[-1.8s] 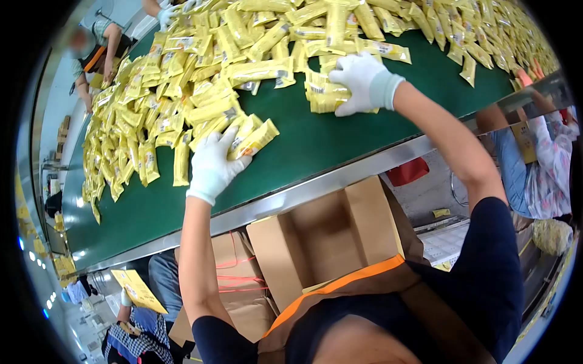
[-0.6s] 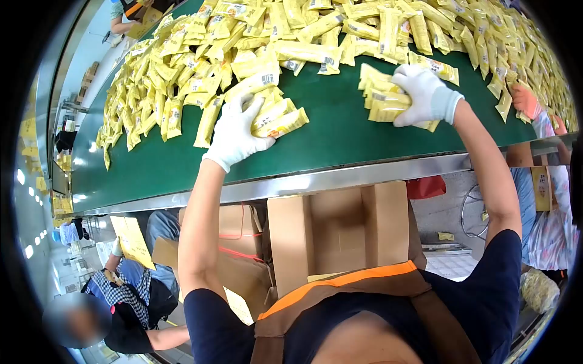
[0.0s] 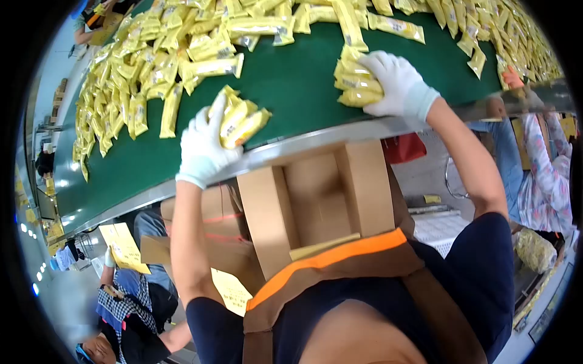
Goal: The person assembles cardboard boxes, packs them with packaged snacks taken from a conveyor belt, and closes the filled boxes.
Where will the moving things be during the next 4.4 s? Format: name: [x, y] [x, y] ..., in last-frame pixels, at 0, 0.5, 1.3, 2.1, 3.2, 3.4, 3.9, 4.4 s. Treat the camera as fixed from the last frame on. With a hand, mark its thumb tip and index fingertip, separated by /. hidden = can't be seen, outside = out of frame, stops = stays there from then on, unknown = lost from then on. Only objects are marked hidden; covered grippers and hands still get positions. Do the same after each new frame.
bunch of yellow snack packets: [239, 118] [305, 186] [324, 176] [338, 170] stops
bunch of yellow snack packets: [359, 80] [312, 240] hidden [345, 214] stops
bunch of yellow snack packets: hidden hidden hidden [218, 73] [233, 121] [237, 121] [246, 132] [240, 96]
bunch of yellow snack packets: hidden hidden hidden hidden [294, 69] [299, 105] [287, 66] [384, 68]
left hand: [234, 147]/[221, 95] [286, 228]/[299, 171] [334, 203]/[345, 183] [218, 92]/[196, 79] [229, 140]/[219, 114] [227, 133]/[221, 116] [242, 153]/[228, 121] [239, 120]/[230, 87]
right hand: [372, 104]/[363, 59] [314, 235]/[301, 223] [330, 246]/[320, 236] [261, 58]/[232, 47] [291, 77]/[304, 65] [311, 115]/[304, 92] [294, 90]/[280, 57] [391, 104]/[384, 62]

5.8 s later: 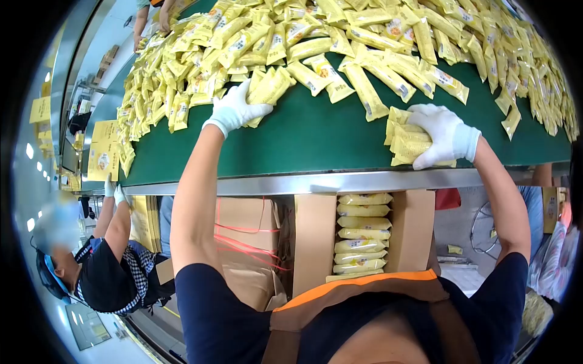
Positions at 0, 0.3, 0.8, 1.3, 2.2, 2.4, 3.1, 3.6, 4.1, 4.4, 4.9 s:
bunch of yellow snack packets: [267, 89] [273, 124] [282, 118] [352, 219] [383, 216] [393, 214] [393, 214] [393, 214] [393, 214] [393, 214] hidden
bunch of yellow snack packets: [410, 138] [409, 130] [412, 127] [377, 172] [360, 260] [371, 252] [371, 252] [371, 252] [371, 252] [371, 252] hidden
bunch of yellow snack packets: hidden hidden hidden hidden hidden hidden [326, 102] [351, 128] [357, 143] [320, 124] [401, 217]
bunch of yellow snack packets: hidden hidden hidden hidden hidden hidden [419, 127] [386, 97] [434, 131] [394, 244] [392, 264]
left hand: [271, 108]/[251, 85] [274, 149]/[253, 109] [282, 145]/[263, 94] [334, 263]/[352, 195] [376, 234]/[397, 206] [396, 210]/[416, 189] [327, 125]/[316, 85] [339, 144]/[346, 112] [350, 163]/[357, 127] [330, 129]/[322, 100] [389, 231]/[412, 198]
right hand: [417, 165]/[412, 120] [419, 159]/[419, 113] [424, 156]/[416, 109] [372, 266]/[346, 243] [391, 289]/[377, 281] [425, 113]/[416, 105] [426, 143]/[433, 118] [393, 96]/[396, 87] [439, 157]/[441, 120] [413, 259]/[396, 226] [414, 275]/[412, 253]

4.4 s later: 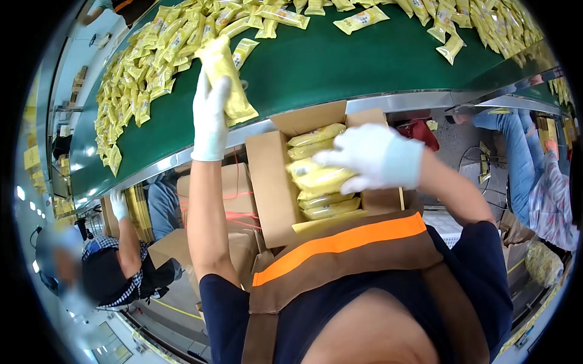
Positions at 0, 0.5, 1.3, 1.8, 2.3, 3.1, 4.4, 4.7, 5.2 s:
yellow cardboard box: [321, 173] [321, 173] [267, 111] hidden hidden hidden hidden hidden hidden
yellow cardboard box: hidden hidden [345, 167] [345, 167] [345, 167] [341, 174] [364, 184] [362, 191] [344, 180]
bunch of yellow snack packets: [226, 80] [329, 149] hidden hidden hidden hidden hidden hidden hidden
bunch of yellow snack packets: [319, 173] [328, 196] hidden hidden hidden hidden hidden hidden hidden
left hand: [230, 80]/[228, 62] [321, 166]/[334, 128] [267, 162]/[273, 148] [315, 171]/[307, 153] unknown
right hand: [345, 187]/[317, 155] [358, 209]/[346, 182] [398, 183]/[401, 161] unknown

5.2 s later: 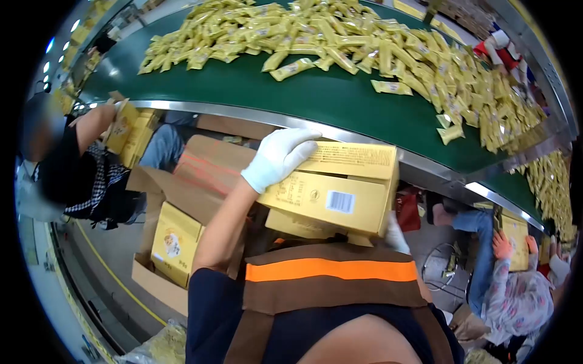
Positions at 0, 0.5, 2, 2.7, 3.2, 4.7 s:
yellow cardboard box: [330, 187] [339, 179] [366, 184] stops
bunch of yellow snack packets: hidden hidden [338, 95] [366, 116] [338, 110] [367, 113]
bunch of yellow snack packets: hidden hidden hidden [451, 123] [440, 124] [421, 97]
left hand: [314, 148]/[314, 133] [319, 150]/[317, 124] [340, 90]/[339, 81] [346, 111]/[359, 92] [327, 119]/[332, 98] [356, 126]/[368, 102]
right hand: [391, 206]/[378, 200] [331, 226]/[337, 212] [389, 95]/[395, 78] [450, 118]/[458, 124] [444, 126]/[449, 132] [421, 103]/[425, 97]

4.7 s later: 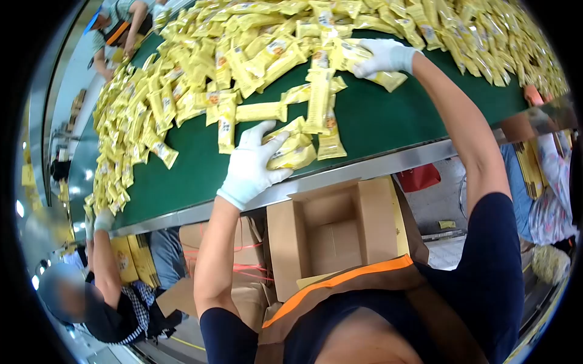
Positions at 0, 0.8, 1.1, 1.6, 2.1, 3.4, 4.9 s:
bunch of yellow snack packets: [291, 146] [234, 123] [240, 168] [247, 167] [333, 215] [351, 206] [351, 206]
bunch of yellow snack packets: [357, 60] [389, 92] [382, 99] [405, 95] [329, 251] [356, 246] [356, 246]
bunch of yellow snack packets: hidden hidden hidden hidden hidden [308, 111] [293, 154]
left hand: [287, 172]/[284, 131] [237, 125]/[222, 110] [249, 184]/[225, 148] [255, 187]/[218, 145] [334, 259]/[341, 191] [323, 128]/[322, 93] [287, 174]/[279, 145]
right hand: [359, 74]/[363, 58] [394, 116]/[393, 78] [395, 123]/[400, 89] [405, 143]/[396, 90] [333, 266]/[323, 250] [248, 82]/[249, 49] [371, 155]/[366, 120]

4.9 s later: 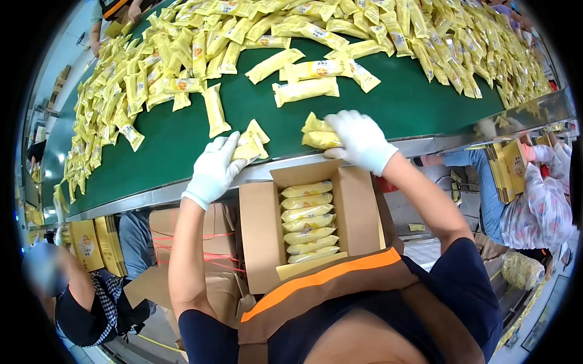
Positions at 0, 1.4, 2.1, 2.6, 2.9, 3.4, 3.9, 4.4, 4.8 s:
bunch of yellow snack packets: [250, 143] [289, 86] [315, 97] [329, 109] [279, 99] [333, 201] [339, 195] [340, 189] [340, 189]
bunch of yellow snack packets: [321, 133] [339, 69] [373, 85] [368, 92] [390, 119] [321, 258] [332, 257] [345, 227] [345, 227]
bunch of yellow snack packets: hidden hidden hidden hidden hidden [371, 51] [371, 51] [353, 49] [353, 58]
left hand: [243, 162]/[237, 133] [298, 114]/[285, 65] [329, 120]/[318, 78] [331, 135]/[325, 77] [303, 130]/[277, 73] [330, 229]/[345, 176] [335, 220]/[350, 184] [335, 87]/[346, 56] [289, 76]/[289, 52]
right hand: [325, 148]/[323, 114] [330, 66]/[341, 58] [374, 100]/[387, 78] [374, 114]/[381, 76] [403, 157]/[388, 106] [330, 263]/[308, 243] [352, 259]/[337, 248] [360, 52]/[352, 44] [356, 74]/[359, 64]

